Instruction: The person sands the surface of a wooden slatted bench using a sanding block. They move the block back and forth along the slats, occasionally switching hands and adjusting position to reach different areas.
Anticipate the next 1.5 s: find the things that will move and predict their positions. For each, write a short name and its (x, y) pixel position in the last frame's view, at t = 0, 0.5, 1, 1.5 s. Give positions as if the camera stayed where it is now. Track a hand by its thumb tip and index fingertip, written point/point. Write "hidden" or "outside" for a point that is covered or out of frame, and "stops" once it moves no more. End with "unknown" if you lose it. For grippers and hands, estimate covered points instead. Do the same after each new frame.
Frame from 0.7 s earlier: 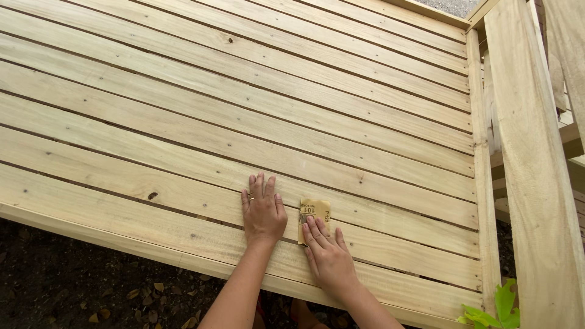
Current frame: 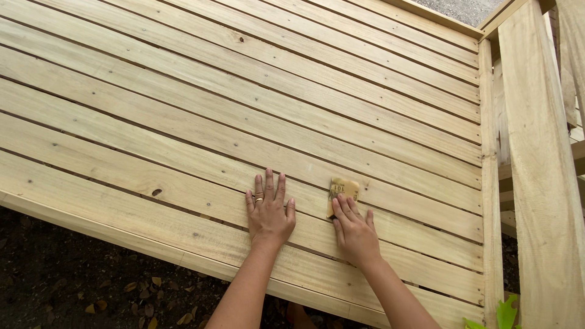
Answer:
folded tan sandpaper sheet: (343, 196) (356, 236) (354, 207) (345, 175)
left hand: (292, 201)/(281, 174) (329, 210)/(329, 182) (324, 214)/(314, 186) (323, 215)/(314, 188)
right hand: (333, 217)/(333, 195) (347, 261)/(347, 238) (339, 226)/(343, 204) (352, 199)/(352, 184)

